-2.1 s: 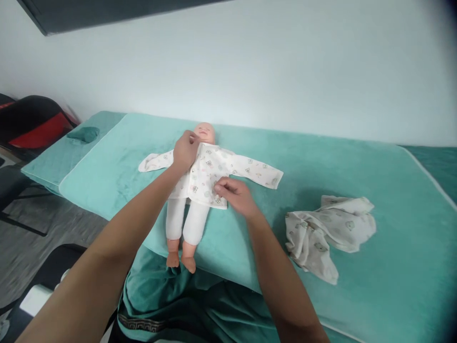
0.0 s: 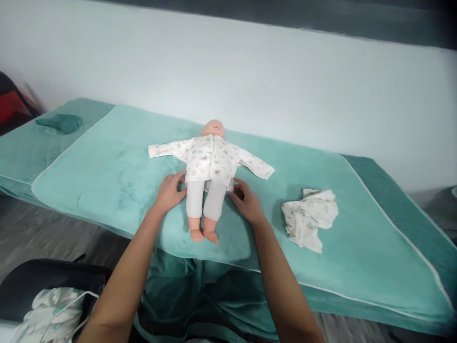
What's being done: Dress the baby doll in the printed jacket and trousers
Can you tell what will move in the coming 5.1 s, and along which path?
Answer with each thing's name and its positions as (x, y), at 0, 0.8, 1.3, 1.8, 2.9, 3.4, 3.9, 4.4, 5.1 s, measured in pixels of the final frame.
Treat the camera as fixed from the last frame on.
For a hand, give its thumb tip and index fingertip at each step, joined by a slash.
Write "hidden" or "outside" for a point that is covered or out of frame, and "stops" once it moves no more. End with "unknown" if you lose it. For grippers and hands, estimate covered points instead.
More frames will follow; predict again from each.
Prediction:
baby doll: (208, 171) (208, 171) (209, 173) (210, 156) (211, 195) stops
printed baby jacket: (211, 158) (211, 158) (212, 158) (212, 144) (217, 162) stops
printed baby trousers: (308, 215) (311, 208) (306, 215) (306, 215) (295, 217) (200, 227) (184, 238) (210, 265) (185, 319)
left hand: (184, 187)/(187, 172) (180, 182)/(182, 177) (192, 170)/(190, 160) (201, 159)/(195, 148) (195, 209)/(196, 213) (187, 203)/(187, 194) (185, 191)/(187, 174) (203, 229)/(205, 193) (197, 217)/(197, 201)
right hand: (230, 192)/(232, 179) (280, 224)/(292, 213) (235, 176)/(240, 168) (228, 155)/(230, 150) (295, 208)/(302, 197) (215, 216)/(206, 195) (194, 219)/(173, 214) (201, 225)/(206, 190) (213, 250)/(208, 217)

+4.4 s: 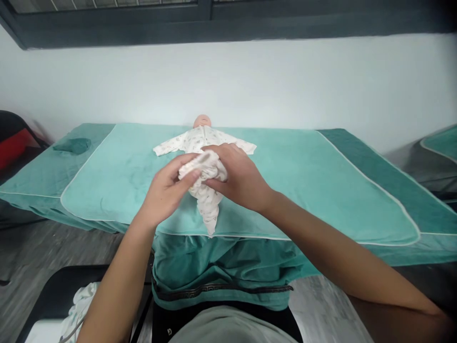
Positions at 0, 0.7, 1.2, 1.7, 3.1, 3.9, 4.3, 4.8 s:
printed baby trousers: (206, 184) (196, 201) (195, 205) (203, 206) (198, 211) (214, 210) (213, 204) (214, 188)
left hand: (200, 172)/(199, 157) (195, 167)/(195, 163) (192, 178)/(189, 178) (206, 198)/(202, 193) (200, 198)/(200, 191) (214, 194)/(211, 197) (217, 186)/(214, 186) (215, 165)/(217, 165)
right hand: (200, 178)/(199, 155) (205, 175)/(201, 163) (206, 176)/(206, 178) (200, 162)/(207, 169) (205, 190)/(198, 195) (221, 190)/(219, 189) (225, 179)/(222, 182) (226, 173)/(220, 173)

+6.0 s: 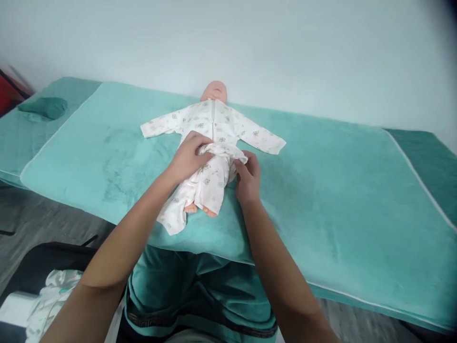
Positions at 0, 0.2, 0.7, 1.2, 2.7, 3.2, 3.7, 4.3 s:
printed baby trousers: (204, 181) (201, 182) (201, 174) (207, 173) (207, 171) (208, 176) (204, 194) (199, 207)
left hand: (211, 154)/(214, 146) (206, 152)/(206, 147) (210, 139)/(206, 142) (216, 141)/(213, 145) (209, 133)/(209, 141) (207, 150)/(205, 149) (195, 180)/(194, 176) (188, 210)/(183, 206)
right hand: (235, 160)/(237, 156) (208, 157)/(213, 151) (214, 151)/(223, 152) (218, 137)/(221, 142) (209, 151)/(204, 146) (205, 166)/(198, 158) (201, 169)/(195, 169) (198, 182)/(198, 186)

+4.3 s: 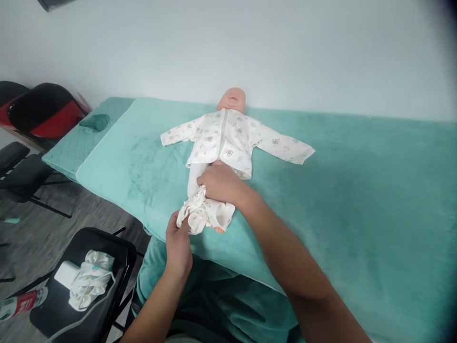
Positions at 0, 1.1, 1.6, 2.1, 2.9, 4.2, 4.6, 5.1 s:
printed baby trousers: (205, 212) (201, 200) (197, 198) (199, 195) (197, 195) (197, 188) (198, 188) (196, 192)
left hand: (193, 213)/(190, 209) (178, 188)/(177, 186) (178, 176)/(178, 176) (179, 173)/(181, 176) (185, 192)/(178, 190) (177, 173)/(178, 178) (173, 171)/(172, 172) (175, 194)/(177, 190)
right hand: (206, 187)/(206, 192) (195, 192)/(200, 189) (192, 188)/(201, 190) (195, 184)/(201, 188) (199, 194)/(205, 187) (210, 168)/(204, 164) (211, 166)/(204, 162) (196, 185)/(189, 166)

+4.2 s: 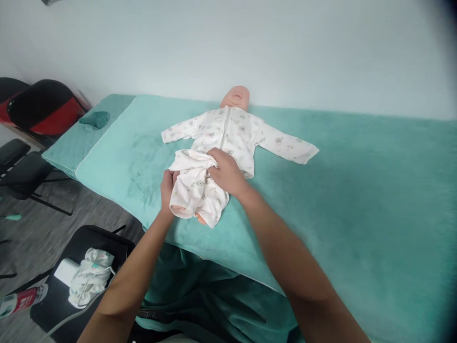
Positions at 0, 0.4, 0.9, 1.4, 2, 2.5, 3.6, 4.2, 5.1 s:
printed baby jacket: (225, 134) (225, 134) (225, 134) (225, 134) (225, 134) (226, 131) (255, 135) stops
printed baby trousers: (197, 187) (198, 187) (196, 191) (198, 189) (198, 188) (205, 195) (200, 193) (197, 188) (200, 187)
left hand: (177, 171)/(178, 177) (174, 170)/(172, 170) (175, 193)/(178, 189) (179, 178)/(175, 173) (166, 165)/(166, 168) (208, 158)/(208, 151) (182, 177)/(185, 168) (187, 152)/(185, 152) (189, 156)/(190, 156)
right hand: (211, 166)/(205, 162) (212, 164)/(205, 160) (196, 184)/(190, 164) (201, 173)/(192, 163) (203, 160)/(202, 159) (224, 152)/(224, 156) (221, 177)/(223, 173) (216, 182)/(218, 181) (208, 175)/(219, 178)

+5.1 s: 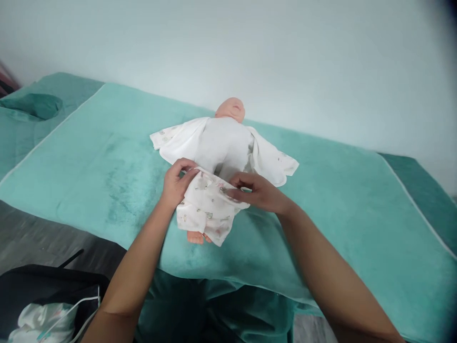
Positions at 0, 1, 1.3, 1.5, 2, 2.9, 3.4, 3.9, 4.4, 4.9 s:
printed baby trousers: (209, 204) (213, 202) (215, 201) (215, 196) (219, 190) (222, 191) (222, 191) (218, 190) (218, 192) (218, 184)
left hand: (198, 169)/(197, 168) (197, 168)/(195, 167) (198, 168)/(196, 168) (198, 157)/(197, 158) (204, 149)/(203, 149) (201, 166)/(201, 161) (207, 154)/(199, 151) (205, 155)/(201, 149) (207, 155)/(203, 152) (210, 130)/(206, 130)
right hand: (228, 192)/(236, 194) (238, 188)/(244, 194) (245, 181)/(246, 180) (249, 164)/(250, 163) (247, 154)/(249, 165) (246, 162)/(254, 163) (246, 156)/(251, 151) (248, 157)/(252, 153) (248, 152)/(247, 155) (248, 133)/(251, 144)

